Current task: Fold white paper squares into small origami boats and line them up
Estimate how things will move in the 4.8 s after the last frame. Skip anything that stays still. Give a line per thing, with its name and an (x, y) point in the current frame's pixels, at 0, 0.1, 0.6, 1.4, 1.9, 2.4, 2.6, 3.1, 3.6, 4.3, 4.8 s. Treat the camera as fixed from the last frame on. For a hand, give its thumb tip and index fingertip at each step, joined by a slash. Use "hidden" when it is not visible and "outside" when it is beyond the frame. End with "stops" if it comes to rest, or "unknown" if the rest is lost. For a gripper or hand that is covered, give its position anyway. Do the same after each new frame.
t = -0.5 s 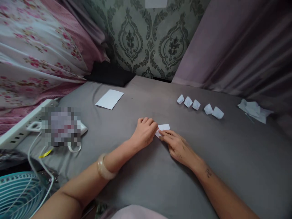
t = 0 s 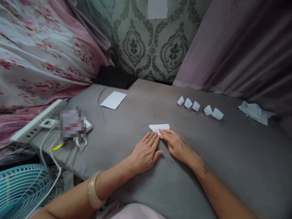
left hand: (162, 153)/(161, 137) (162, 152)/(161, 137) (153, 133)/(151, 126) (155, 124)/(158, 122) (157, 129)/(158, 126) (157, 129)/(158, 123) (157, 129)/(157, 123) (156, 128)/(156, 125) (160, 127)/(160, 127) (157, 127)/(157, 129) (154, 130)/(156, 132)
right hand: (169, 141)/(158, 137) (169, 141)/(158, 137) (168, 141)/(157, 136) (165, 143)/(155, 136) (162, 147)/(156, 140) (164, 131)/(165, 121) (165, 131)/(168, 122) (165, 131)/(166, 122) (163, 129)/(163, 127) (167, 130)/(163, 130) (168, 132)/(163, 133)

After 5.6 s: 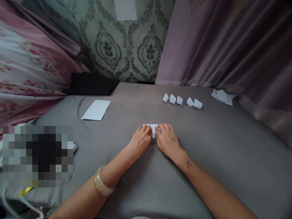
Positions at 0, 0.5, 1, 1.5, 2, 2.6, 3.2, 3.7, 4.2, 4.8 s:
white folded origami paper: (153, 130) (154, 128) (154, 130) (154, 130) (153, 129) (153, 129) (156, 131) (159, 128) stops
left hand: (150, 136)/(151, 134) (147, 134)/(148, 136) (149, 129)/(146, 134) (146, 126)/(147, 124) (147, 124)/(148, 124) (153, 129)/(152, 128) (153, 129)/(152, 129) (153, 131)/(152, 131) (152, 133)/(151, 134) (150, 128)/(148, 131)
right hand: (157, 134)/(154, 130) (153, 137)/(150, 129) (159, 130)/(160, 133) (159, 129)/(157, 120) (160, 129)/(157, 119) (159, 132)/(156, 127) (162, 133)/(161, 134) (168, 131)/(164, 133) (166, 136)/(163, 136) (167, 131)/(165, 133)

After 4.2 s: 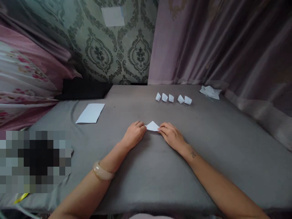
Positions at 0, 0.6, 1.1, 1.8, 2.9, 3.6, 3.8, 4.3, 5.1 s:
white folded origami paper: (152, 127) (152, 126) (152, 126) (152, 126) (152, 125) (151, 126) (152, 126) (152, 125) (157, 119)
left hand: (146, 130)/(146, 132) (144, 126)/(143, 128) (144, 126)/(143, 129) (144, 126)/(143, 128) (150, 133)/(150, 133) (141, 135)/(147, 132) (143, 134)/(147, 133) (149, 128)/(148, 126) (153, 120)/(152, 119)
right hand: (160, 131)/(157, 132) (161, 127)/(159, 129) (160, 127)/(160, 129) (160, 127)/(161, 131) (155, 134)/(149, 130) (155, 135)/(154, 130) (160, 134)/(159, 131) (154, 126)/(155, 121) (155, 123)/(153, 121)

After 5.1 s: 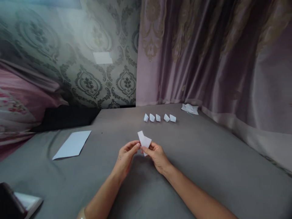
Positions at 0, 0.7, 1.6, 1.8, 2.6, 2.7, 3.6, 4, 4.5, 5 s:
white folded origami paper: (145, 142) (140, 147) (141, 148) (142, 150) (142, 147) (142, 147) (142, 148) (142, 150) stops
right hand: (142, 147)/(141, 144) (145, 145)/(147, 142) (145, 148)/(142, 142) (145, 148)/(142, 142) (145, 148)/(141, 143) (145, 148)/(141, 143) (144, 149)/(141, 147) (144, 149)/(139, 142) stops

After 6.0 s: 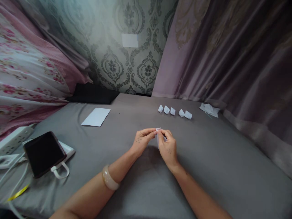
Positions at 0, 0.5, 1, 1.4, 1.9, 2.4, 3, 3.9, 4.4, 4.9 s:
white folded origami paper: (158, 136) (153, 139) (152, 138) (154, 141) (154, 142) (152, 143) (150, 144) (154, 146) (156, 146) (162, 141)
left hand: (158, 132)/(159, 130) (154, 130)/(156, 130) (152, 128)/(153, 129) (155, 131)/(155, 132) (154, 132)/(154, 133) (152, 132)/(153, 133) (153, 130)/(152, 134) (157, 133)/(155, 135) (156, 132)/(156, 135) (157, 137)/(160, 137)
right hand: (160, 131)/(157, 133) (156, 133)/(153, 135) (154, 133)/(156, 131) (154, 134)/(155, 132) (155, 133)/(155, 132) (156, 135)/(151, 132) (154, 140)/(150, 135) (154, 135)/(154, 137) (156, 137)/(156, 139) (162, 130)/(162, 137)

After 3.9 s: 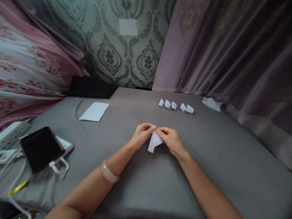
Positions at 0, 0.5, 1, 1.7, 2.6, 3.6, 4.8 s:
white folded origami paper: (155, 141) (157, 141) (163, 136) (163, 127) (156, 125) (156, 125) (154, 133)
left hand: (158, 127)/(156, 130) (157, 127)/(157, 129) (158, 132)/(161, 132) (162, 138)/(160, 139) (154, 123)/(155, 122) (156, 124)/(157, 122) (155, 124)/(157, 126)
right hand: (156, 129)/(155, 131) (157, 131)/(157, 134) (163, 125)/(163, 131) (163, 126)/(162, 127) (159, 131)/(156, 123) (157, 130)/(154, 122) (158, 128)/(155, 130)

